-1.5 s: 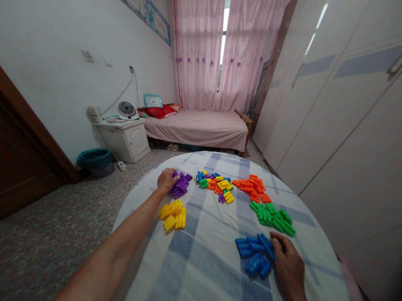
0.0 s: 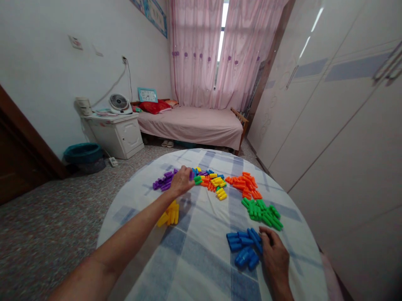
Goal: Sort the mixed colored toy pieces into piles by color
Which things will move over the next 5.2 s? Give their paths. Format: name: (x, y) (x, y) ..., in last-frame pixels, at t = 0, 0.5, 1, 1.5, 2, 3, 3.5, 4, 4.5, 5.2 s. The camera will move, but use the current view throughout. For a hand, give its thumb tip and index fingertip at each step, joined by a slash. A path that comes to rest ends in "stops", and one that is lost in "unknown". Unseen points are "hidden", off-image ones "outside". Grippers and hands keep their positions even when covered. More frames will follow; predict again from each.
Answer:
purple toy piece: (190, 176) (178, 174) hidden hidden hidden hidden hidden hidden hidden hidden
yellow toy piece: (222, 194) (222, 194) (225, 195) (214, 198) (161, 199) hidden hidden hidden hidden hidden
yellow toy piece: (217, 181) (217, 181) (217, 181) (217, 181) (217, 181) (218, 181) (211, 189) (160, 197) (162, 198) (155, 201)
yellow toy piece: hidden hidden hidden hidden (221, 185) (222, 187) (215, 194) (209, 193) stops
left hand: (192, 181)/(192, 176) (180, 176)/(178, 174) (225, 199)/(226, 192) (213, 201)/(215, 193) (163, 198)/(165, 195) (220, 188)/(222, 186) (209, 192)/(212, 187) (164, 195)/(166, 191) (169, 192)/(168, 187) (211, 197)/(210, 189)

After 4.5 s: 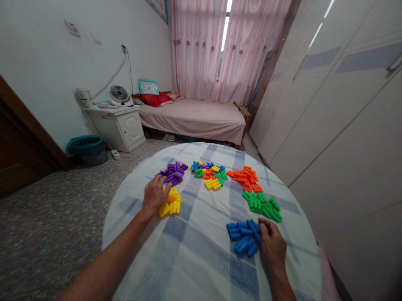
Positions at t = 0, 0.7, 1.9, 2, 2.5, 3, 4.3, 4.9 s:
yellow toy piece: (210, 185) (212, 185) (209, 208) (204, 207) (167, 199) (166, 194) hidden hidden
yellow toy piece: (217, 186) (216, 185) (216, 206) (217, 206) (213, 207) (211, 210) (150, 201) (147, 211)
left hand: (171, 183)/(170, 178) (212, 189)/(211, 181) (207, 213)/(211, 200) (205, 212)/(209, 197) (170, 202)/(170, 192) (176, 213)/(179, 201) (156, 196)/(154, 188) (195, 188)/(197, 182)
right hand: (262, 224)/(258, 220) (263, 224)/(259, 220) (216, 203)/(216, 197) (220, 202)/(219, 197) (214, 204)/(213, 199) (211, 207)/(211, 200) (204, 217)/(199, 211) (204, 217)/(199, 212)

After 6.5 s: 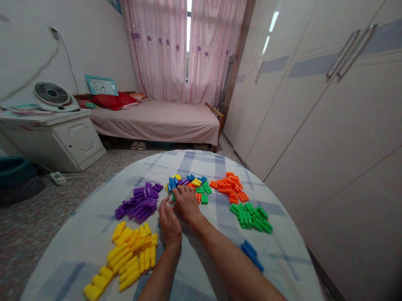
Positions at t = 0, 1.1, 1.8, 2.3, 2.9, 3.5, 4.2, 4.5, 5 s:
orange toy piece: (198, 198) (198, 198) (209, 189) (220, 181) hidden hidden hidden hidden hidden
orange toy piece: hidden (187, 196) (187, 196) (187, 196) (184, 195) (223, 174) hidden hidden hidden
orange toy piece: hidden (190, 188) (190, 188) (190, 188) (190, 188) (190, 188) (190, 188) (188, 190) (226, 179)
left hand: (166, 205)/(168, 197) (170, 204)/(173, 197) (171, 203)/(176, 197) stops
right hand: (175, 198)/(174, 191) (217, 197)/(216, 191) (208, 192)/(210, 185) (219, 179)/(221, 181) (185, 197)/(185, 192) (223, 175)/(225, 172) (190, 190)/(187, 186) (190, 190)/(188, 186) (228, 179)/(227, 175)

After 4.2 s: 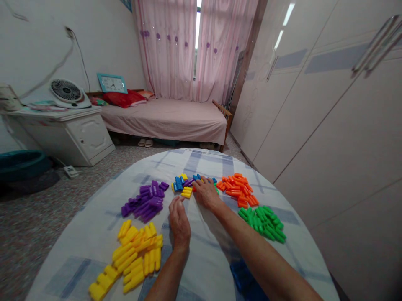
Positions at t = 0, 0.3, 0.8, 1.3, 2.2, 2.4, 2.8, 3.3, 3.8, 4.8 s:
orange toy piece: (194, 189) (195, 191) (236, 181) hidden hidden hidden hidden hidden hidden hidden
yellow toy piece: (187, 192) (187, 192) (187, 192) (187, 192) (187, 193) (190, 192) (191, 224) (168, 263) hidden hidden
yellow toy piece: (173, 187) (173, 187) (173, 187) (173, 187) (173, 187) (173, 187) (173, 187) (173, 187) (177, 183) (146, 246)
left hand: (178, 204)/(183, 197) (179, 203)/(183, 198) (179, 203)/(184, 198) (181, 204)/(186, 198) (193, 199)/(192, 193) (191, 197)/(191, 193) (186, 231)/(189, 226) (171, 250)/(176, 240) (178, 190)/(179, 176) (142, 261)/(155, 238)
right hand: (196, 190)/(193, 186) (196, 191)/(195, 186) (236, 181)/(236, 177) (293, 217)/(291, 209) (289, 225)/(286, 218) (280, 220)/(277, 212) (275, 218)/(271, 210) (274, 219)/(271, 211) (272, 219)/(271, 211) (271, 221)/(269, 212)

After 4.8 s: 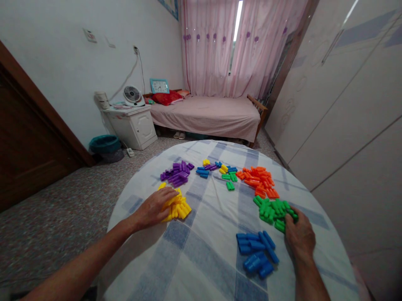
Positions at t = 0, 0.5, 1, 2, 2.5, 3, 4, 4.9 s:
yellow toy piece: (224, 169) (224, 169) (225, 171) (173, 205) hidden hidden hidden hidden
yellow toy piece: (206, 162) (206, 162) (206, 162) (206, 162) (206, 162) (207, 162) (181, 203) hidden
left hand: (171, 206)/(180, 195) (217, 172)/(222, 167) (224, 171)/(225, 170) (174, 209)/(179, 202) (207, 165)/(208, 160) (209, 164)/(207, 160) (185, 206)/(190, 199) (208, 168)/(209, 163)

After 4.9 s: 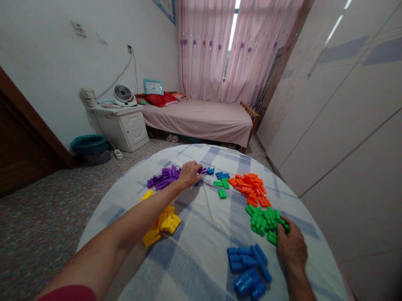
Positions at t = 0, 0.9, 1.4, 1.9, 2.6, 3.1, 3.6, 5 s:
purple toy piece: (202, 171) (181, 173) hidden hidden hidden hidden hidden hidden
pile of blue toy pieces: (249, 269) (249, 269) (249, 269) (237, 261) (218, 239) stops
blue toy piece: (197, 182) (197, 182) (197, 182) (197, 182) (197, 182) (201, 174) (224, 220) (222, 219)
blue toy piece: (222, 176) (222, 176) (222, 176) (222, 176) (222, 176) (222, 176) (222, 176) (232, 203)
left hand: (200, 174)/(201, 169) (222, 215)/(224, 209) (212, 205)/(217, 205) (204, 199)/(210, 199) (193, 193)/(191, 186) (197, 194)/(194, 186) (203, 199)/(208, 195) (202, 197)/(206, 193)
right hand: (281, 224)/(281, 217) (282, 225)/(281, 216) (291, 224)/(293, 216) (243, 244)/(245, 233) (200, 184)/(199, 176) (201, 179)/(202, 172) (231, 235)/(229, 220) (231, 206)/(227, 195)

